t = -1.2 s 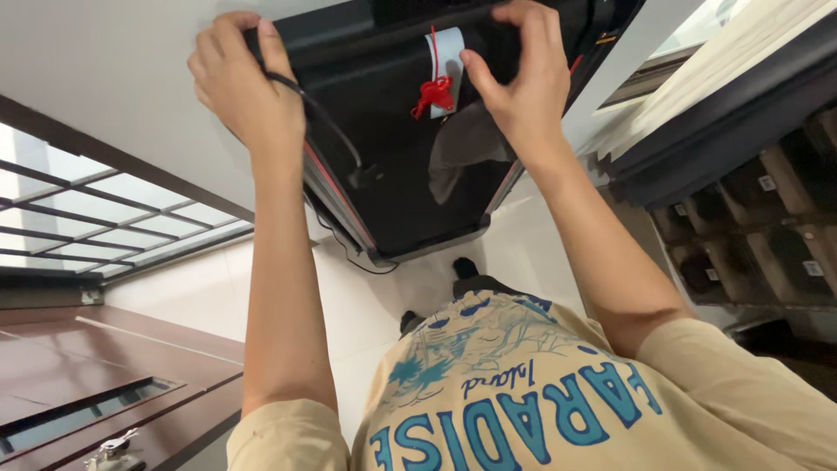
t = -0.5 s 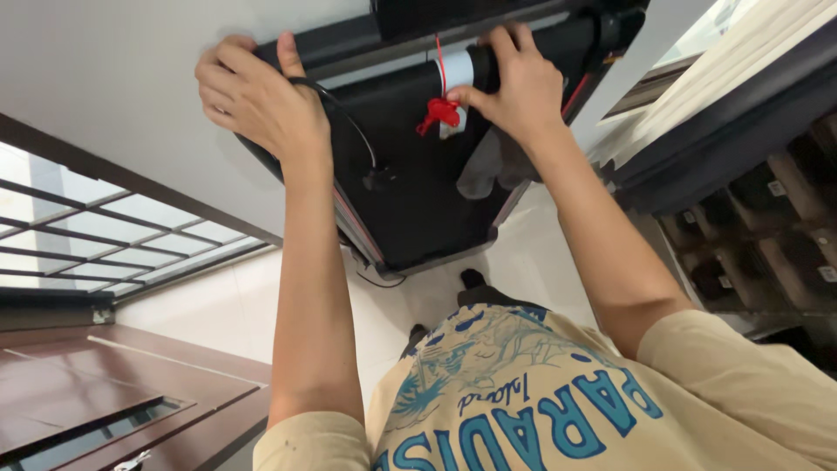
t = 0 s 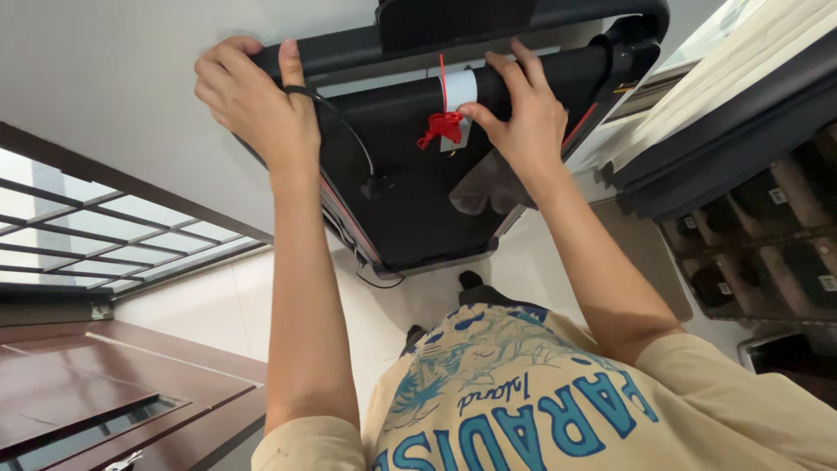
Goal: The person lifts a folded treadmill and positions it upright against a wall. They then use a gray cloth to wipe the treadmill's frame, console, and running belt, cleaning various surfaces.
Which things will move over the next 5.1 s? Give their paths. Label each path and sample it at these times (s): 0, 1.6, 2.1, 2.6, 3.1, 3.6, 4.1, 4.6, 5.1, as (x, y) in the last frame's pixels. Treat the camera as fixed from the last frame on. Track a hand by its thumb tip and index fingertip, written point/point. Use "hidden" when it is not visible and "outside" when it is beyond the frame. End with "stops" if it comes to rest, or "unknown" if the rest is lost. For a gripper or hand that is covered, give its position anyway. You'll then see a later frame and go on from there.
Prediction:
black folding treadmill: (438, 137) (452, 112) (458, 107) (470, 100) (484, 91) (486, 79) stops
gray cloth: (490, 187) (487, 111) (504, 93) (504, 90) (497, 97) (488, 119) (504, 106) (623, 2) (575, 6)
black power plug with cord: (377, 186) hidden outside outside outside outside stops
left hand: (287, 39)/(252, 48) (296, 48)/(238, 45) (301, 77)/(267, 89) (306, 78)/(249, 84) (248, 60)/(244, 72) (440, 123)/(418, 104) (480, 110)/(475, 94) outside outside
right hand: (459, 112)/(493, 65) outside outside outside outside (461, 46)/(480, 38) (548, 21)/(572, 5) outside (568, 17)/outside

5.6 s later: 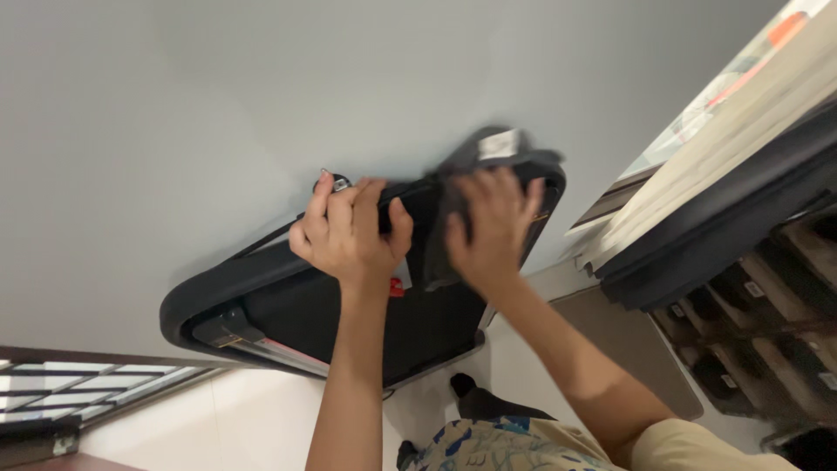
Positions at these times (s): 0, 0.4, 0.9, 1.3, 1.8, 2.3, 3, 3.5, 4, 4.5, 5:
gray cloth: (471, 183) (512, 225) (494, 210) (457, 279) (424, 303) (356, 379) (422, 281) (442, 312) (325, 373) (404, 321) (420, 285)
black remote control: (377, 163) (377, 163) (377, 163) (341, 213) (332, 249) (287, 389) (343, 364) (404, 315) (381, 339) (363, 358) (252, 284)
left hand: (390, 195)/(376, 183) (382, 195)/(367, 181) (306, 237)/(276, 231) (302, 226)/(283, 222) (288, 279)/(271, 262) (260, 406)/(286, 344) (283, 374)/(323, 324) (330, 296)/(377, 261) (351, 309)/(395, 294) (334, 309)/(356, 300) (291, 264)/(249, 242)
right hand: (454, 215)/(462, 180) (566, 185)/(572, 162) (515, 216)/(507, 196) (414, 184)/(423, 189) (446, 171)/(436, 197) (349, 336)/(363, 296) (437, 223)/(418, 228) (473, 278)/(457, 270) (363, 387)/(360, 361) (414, 259)/(398, 259) (419, 191)/(438, 175)

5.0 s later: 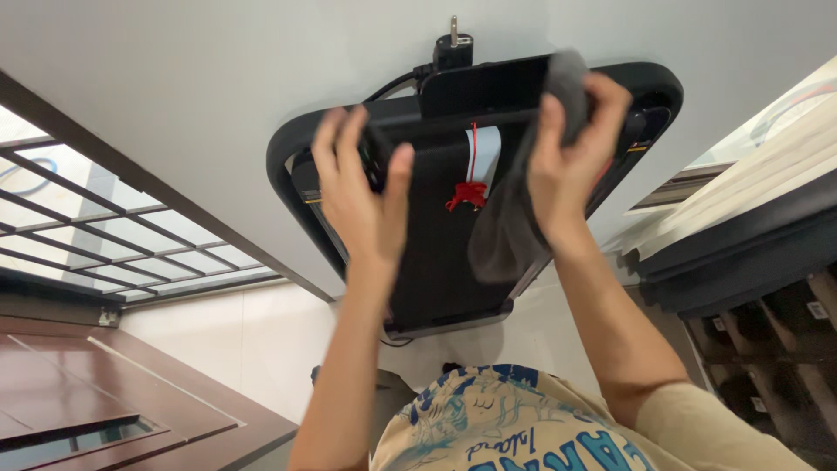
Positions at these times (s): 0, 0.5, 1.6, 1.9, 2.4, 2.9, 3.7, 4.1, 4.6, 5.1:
gray cloth: (521, 203) (467, 174) (419, 132) (472, 190) (492, 200) (494, 208) (446, 196) (364, 149) (368, 183) (352, 190)
black remote control: (371, 157) (370, 142) (379, 144) (366, 130) (408, 58) (457, 65) (488, 93) stops
left hand: (409, 148)/(367, 118) (389, 134)/(365, 111) (397, 131)/(375, 108) (373, 117)/(368, 106) (361, 59)/(374, 25) (428, 34)/(416, 49) (319, 145)/(298, 129) (281, 209)/(314, 183) (314, 253)/(329, 250) (297, 231)/(286, 188)
right hand: (548, 100)/(575, 84) (488, 131)/(492, 115) (402, 133)/(402, 109) (482, 129)/(506, 108) (487, 129)/(509, 60) (494, 143)/(517, 68) (460, 150)/(477, 119) (337, 180)/(339, 134) (358, 192)/(334, 161) (329, 174)/(298, 147)

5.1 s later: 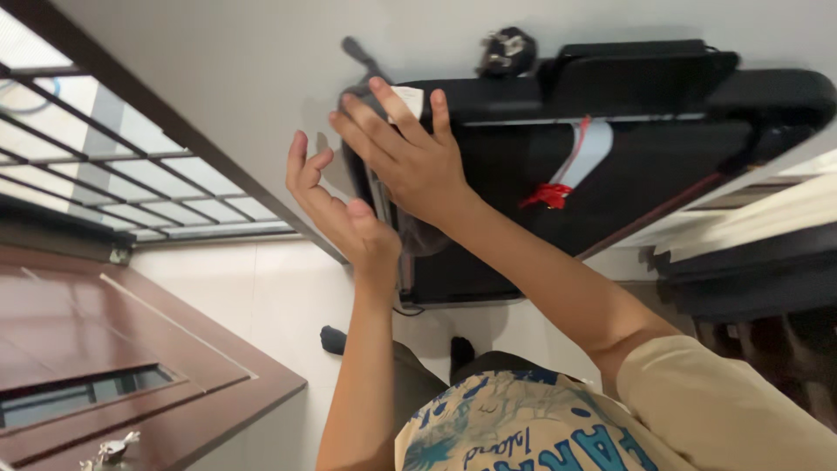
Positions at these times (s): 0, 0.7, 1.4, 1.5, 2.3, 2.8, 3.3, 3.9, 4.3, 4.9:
gray cloth: (399, 157) (551, 236) (578, 218) (566, 233) (527, 251) (537, 241) (508, 248) (428, 224) (438, 177) (419, 200)
left hand: (351, 200)/(330, 150) (495, 188)/(444, 141) (499, 179)/(465, 131) (498, 176)/(468, 129) (482, 186)/(437, 129) (553, 236)/(526, 241) (382, 215)/(357, 206) (391, 238)/(385, 229) (387, 240)/(385, 230) (381, 242)/(369, 230)
right hand: (373, 137)/(343, 104) (632, 163)/(646, 124) (569, 169)/(562, 123) (596, 171)/(583, 130) (545, 214)/(547, 188) (555, 249)/(549, 185) (519, 240)/(519, 207) (440, 245)/(435, 237) (437, 222)/(435, 198) (431, 222)/(423, 213)

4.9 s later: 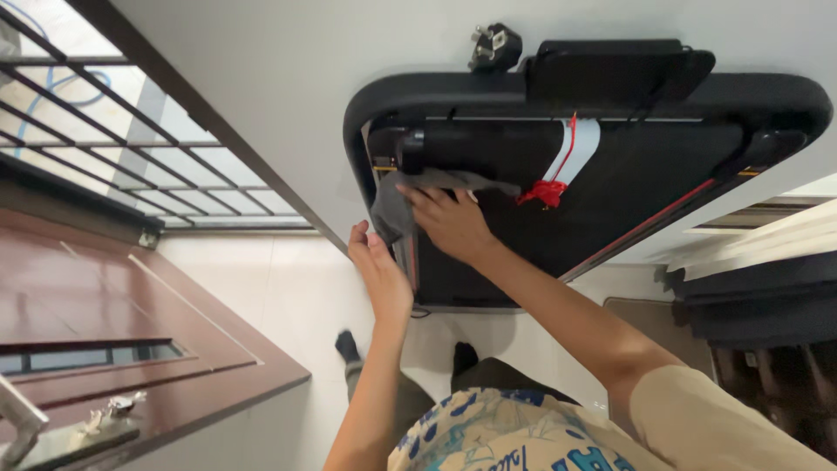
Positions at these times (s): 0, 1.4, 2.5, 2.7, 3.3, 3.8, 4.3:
gray cloth: (418, 196) (396, 190) (418, 272) (424, 255) (430, 256) (433, 285) (433, 267)
left hand: (371, 237)/(363, 223) (339, 250)/(356, 241) (373, 266)/(391, 251) (370, 266)/(389, 252) (368, 261)/(389, 248) (399, 270)/(417, 258) (397, 271)/(416, 258)
right hand: (428, 220)/(422, 211) (389, 210)/(382, 189) (411, 289)/(408, 275) (415, 281)/(409, 263) (411, 278)/(412, 264) (433, 296)/(430, 293) (432, 284)/(434, 278)

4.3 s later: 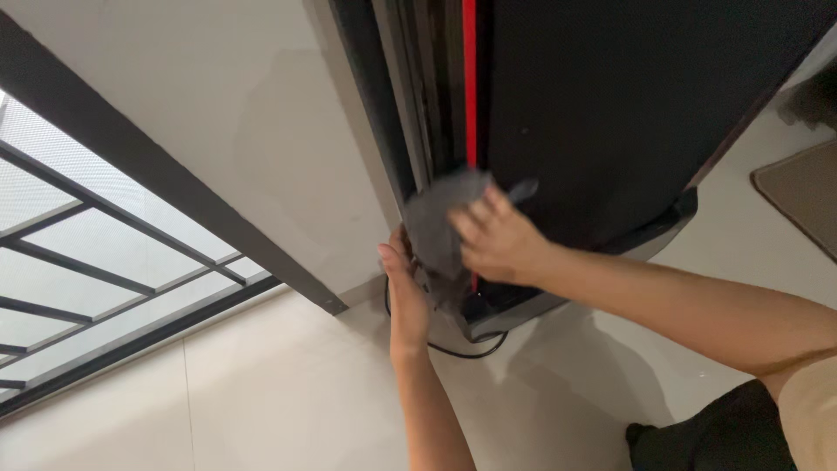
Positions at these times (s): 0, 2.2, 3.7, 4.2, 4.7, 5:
gray cloth: (445, 222) hidden (462, 274) (469, 268) (485, 217) (500, 202)
left hand: (378, 247)/(406, 221) (375, 213)/(364, 180) (386, 292)/(374, 256) (380, 283)/(352, 263) (396, 287)/(359, 264) (408, 302)/(365, 275)

